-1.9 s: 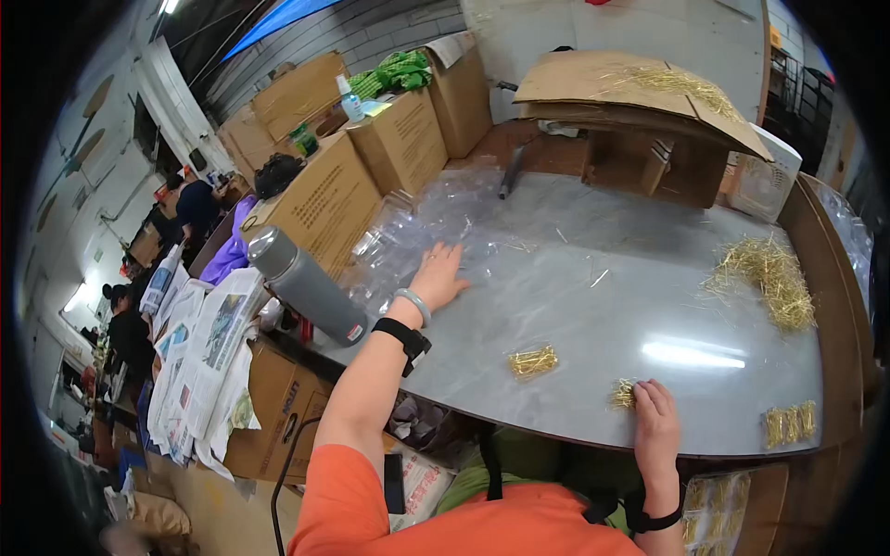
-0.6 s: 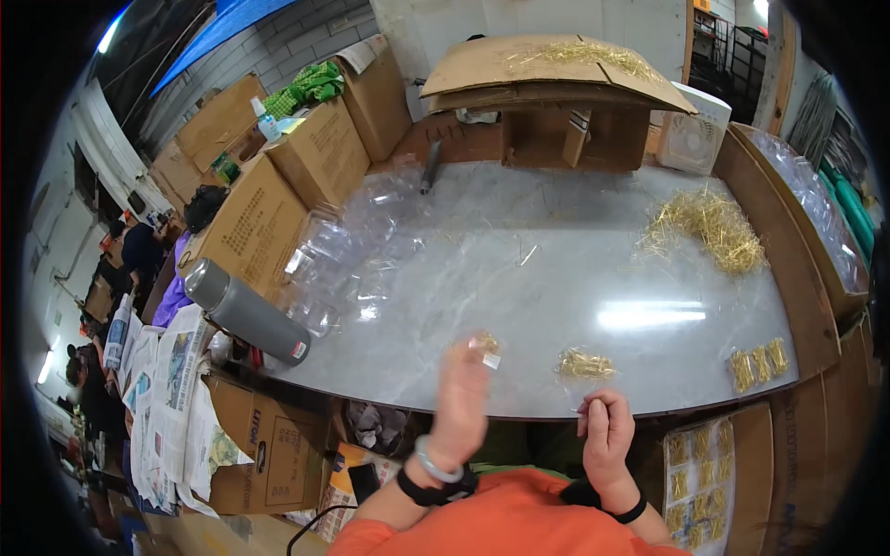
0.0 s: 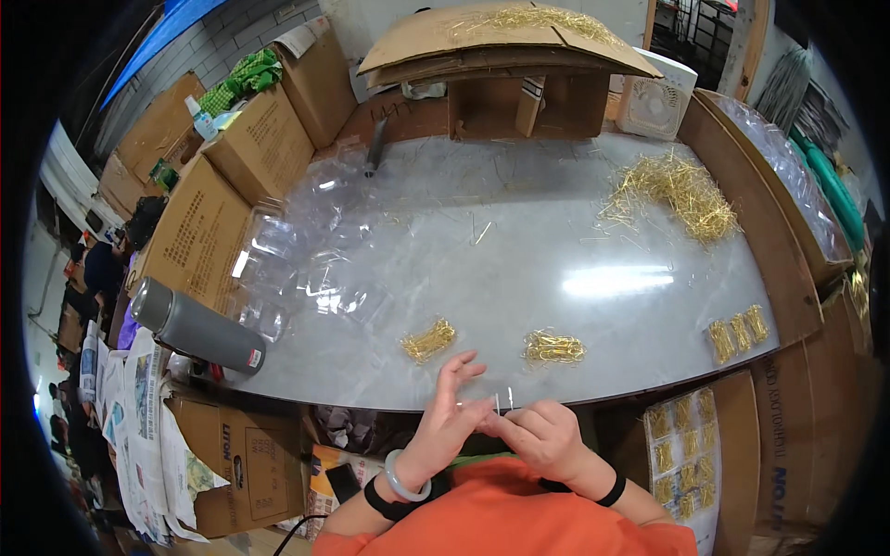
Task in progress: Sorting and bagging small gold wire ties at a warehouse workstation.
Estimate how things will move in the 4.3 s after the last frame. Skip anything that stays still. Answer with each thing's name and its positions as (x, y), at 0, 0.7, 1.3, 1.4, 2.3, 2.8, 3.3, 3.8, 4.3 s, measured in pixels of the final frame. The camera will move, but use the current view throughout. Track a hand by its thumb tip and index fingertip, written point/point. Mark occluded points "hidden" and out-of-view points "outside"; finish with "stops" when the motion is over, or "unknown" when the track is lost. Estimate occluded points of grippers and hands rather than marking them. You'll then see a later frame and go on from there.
clear plastic tray: (488, 404) (505, 445) (503, 439) (507, 415) (535, 366) (536, 366) (541, 367) stops
bundle of gold wire ties: (553, 347) (535, 358) (499, 437) (506, 412) (536, 366) (536, 366) (542, 366) stops
left hand: (478, 397)/(469, 356) (492, 441)/(500, 429) (496, 451)/(504, 410) (501, 427)/(503, 381) (529, 392)/(523, 347) (530, 392)/(525, 346) (535, 392)/(527, 346) (539, 394)/(531, 348) (540, 398)/(531, 351)
right hand: (506, 427)/(498, 417) (557, 370)/(544, 348) (522, 444)/(512, 427) (527, 416)/(519, 401) (564, 380)/(565, 354) (560, 365)/(558, 351) (571, 355)/(565, 336) (566, 361)/(563, 344) (570, 379)/(574, 365)

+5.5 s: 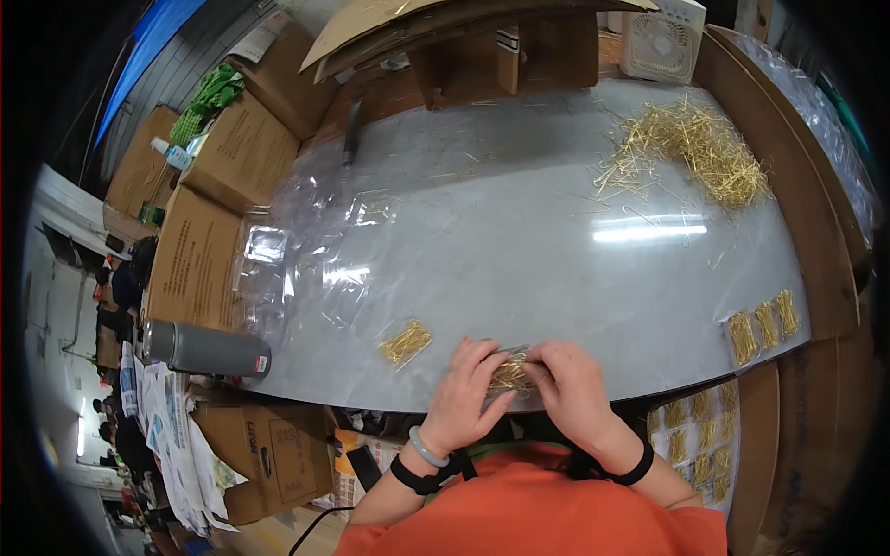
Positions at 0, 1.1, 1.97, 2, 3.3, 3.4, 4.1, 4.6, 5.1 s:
right hand: (529, 364)/(534, 353) (539, 337)/(535, 321) (546, 347)/(553, 342) (548, 348)/(555, 343) (546, 367)/(543, 352) (547, 372)/(546, 357) (521, 399)/(520, 364) (528, 348)/(533, 341) (523, 378)/(520, 342)

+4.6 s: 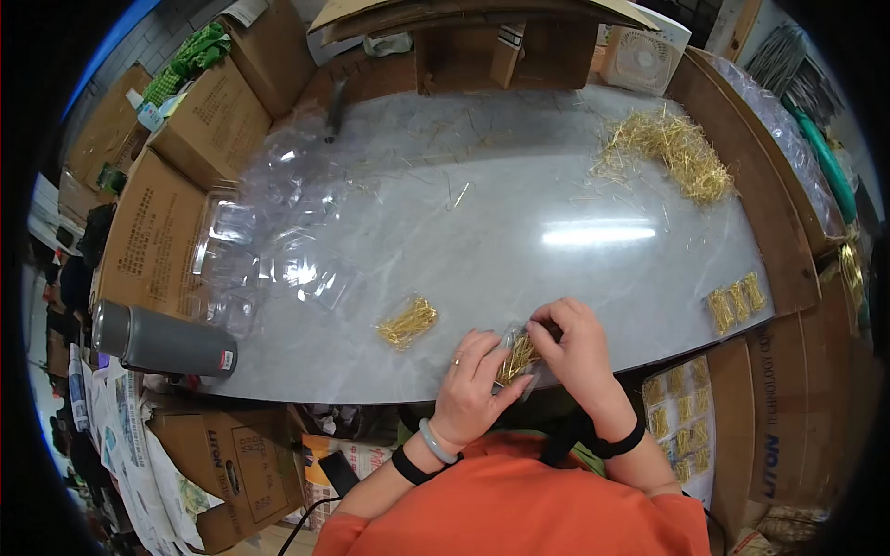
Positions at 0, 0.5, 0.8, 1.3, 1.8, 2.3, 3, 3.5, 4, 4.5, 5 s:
clear plastic tray: (515, 359) (516, 353) (505, 334) (495, 331) (488, 327) (487, 333) (464, 360) (467, 325) (447, 309) stops
bundle of gold wire ties: (515, 359) (518, 355) (506, 334) (497, 331) (489, 327) (489, 335) (465, 360) (467, 325) (447, 309) stops
small bunch of gold wire ties: hidden hidden hidden hidden (532, 240) (503, 283) (494, 295) (562, 302) (553, 316) (533, 323) (554, 347)
clear tray filled with gold wire ties: (407, 321) (407, 321) (407, 321) (407, 321) (400, 321) (381, 321) stops
left hand: (523, 376)/(506, 350) (528, 380)/(511, 347) (510, 369)/(493, 328) (506, 373)/(488, 336) (504, 370)/(487, 334) (504, 379)/(487, 342) (481, 389)/(470, 357) (466, 354)/(462, 321) (507, 387)/(505, 358) (543, 372)/(514, 310) (560, 373)/(561, 313)
right hand: (533, 328)/(538, 321) (530, 359)/(528, 321) (600, 212)/(591, 188) (597, 193)/(586, 177) (570, 261)/(556, 239) (452, 176)/(458, 148) (509, 332)/(486, 297) (554, 254)/(553, 215) (566, 358)/(548, 308) (559, 348)/(552, 318) (563, 375)/(563, 336)

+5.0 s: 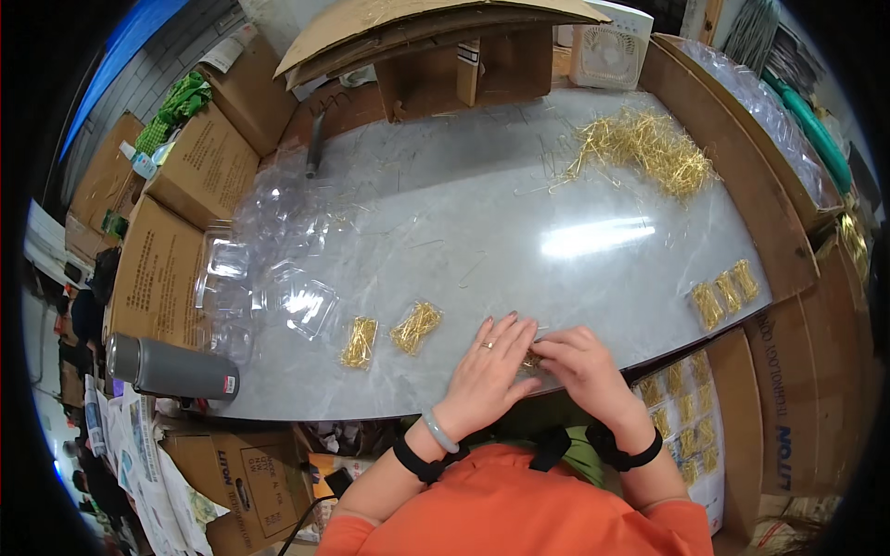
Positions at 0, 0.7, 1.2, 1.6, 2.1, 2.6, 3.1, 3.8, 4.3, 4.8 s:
small bunch of gold wire ties: (531, 357) (509, 354) (499, 349) (507, 344) (504, 337) (503, 345) (498, 355) (487, 361) (480, 367) (488, 369)
left hand: (537, 383)/(532, 323) (510, 387)/(491, 331) (483, 399)/(495, 373) (496, 380)/(501, 332) (499, 361)/(488, 326) (481, 372)/(489, 323) (496, 373)/(493, 340) (481, 379)/(477, 327) (468, 380)/(472, 349) (461, 383)/(467, 349)
right hand: (538, 384)/(535, 346) (526, 373)/(521, 342) (520, 362)/(512, 343) (508, 395)/(514, 340) (515, 359)/(515, 324) (514, 372)/(517, 327) (532, 372)/(530, 352) (495, 382)/(483, 332) (491, 375)/(479, 356) (486, 379)/(475, 354)

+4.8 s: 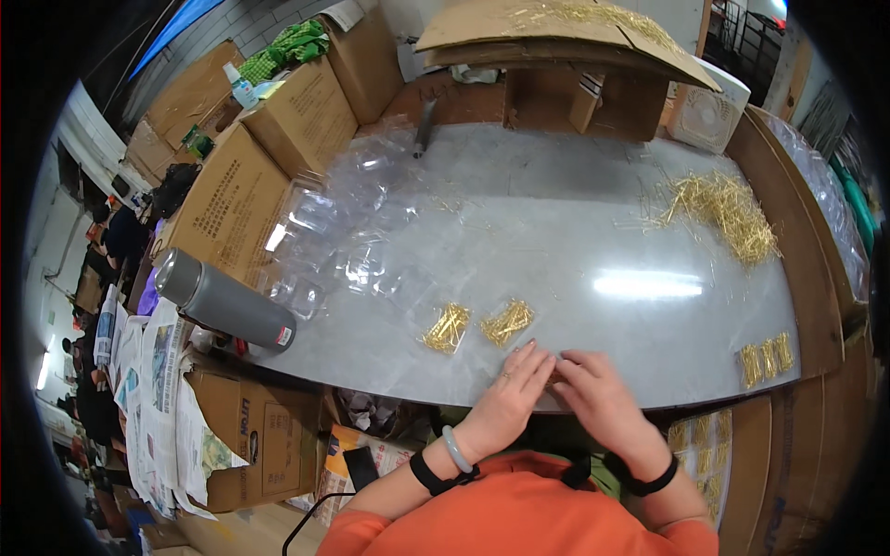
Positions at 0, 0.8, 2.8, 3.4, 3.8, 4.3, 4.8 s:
left hand: (533, 389)/(549, 358) (548, 394)/(561, 371) (542, 385)/(546, 340) (547, 384)/(557, 354) (544, 394)/(552, 363) (526, 387)/(532, 358) (482, 331)/(489, 339)
right hand: (560, 389)/(558, 364) (531, 259)/(521, 245) (577, 367)/(554, 356) (573, 378)/(579, 340) (572, 391)/(565, 361) (577, 390)/(571, 364) (588, 383)/(582, 361)

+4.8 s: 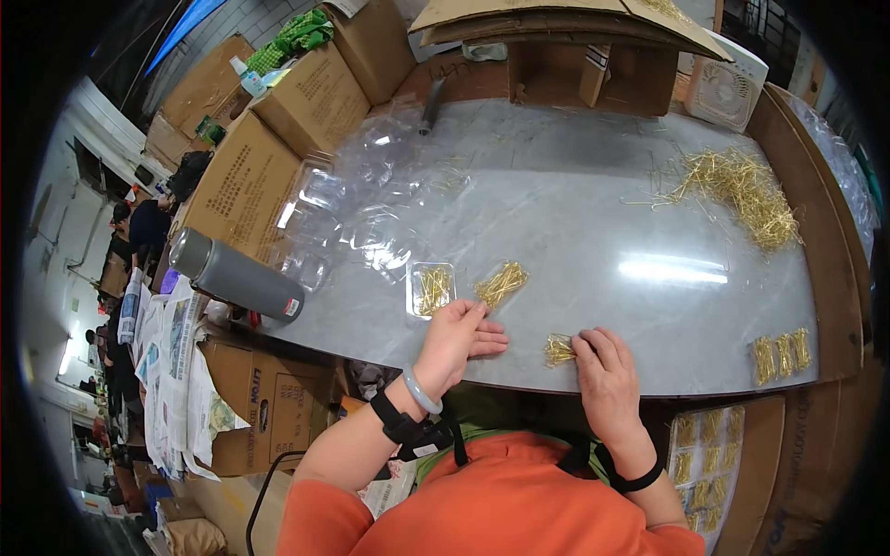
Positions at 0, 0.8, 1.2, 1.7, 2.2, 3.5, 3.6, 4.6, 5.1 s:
clear plastic tray: (501, 284) (527, 419) (515, 426) (541, 338) (572, 336) (560, 337) (559, 337) (574, 351) (587, 332)
bundle of gold wire ties: (501, 284) (527, 421) (511, 427) (541, 338) (572, 336) (560, 337) (559, 337) (574, 351) (588, 334)
small bunch of gold wire ties: (562, 349) (551, 362) (519, 419) hidden hidden hidden hidden hidden hidden
left hand: (481, 304)/(489, 313) (499, 427)/(505, 432) (497, 429)/(502, 433) (531, 348)/(523, 324) (554, 361)/(557, 308) (544, 372)/(532, 298) (545, 372)/(529, 296) (538, 408)/(544, 318) (568, 362)/(573, 312)
right hand: (586, 363)/(579, 339) (575, 380)/(568, 353) (538, 425)/(529, 405) (562, 342)/(561, 324) (574, 352)/(592, 314) (551, 354)/(587, 310) (550, 351)/(587, 309) (552, 366)/(578, 324) (584, 367)/(633, 302)

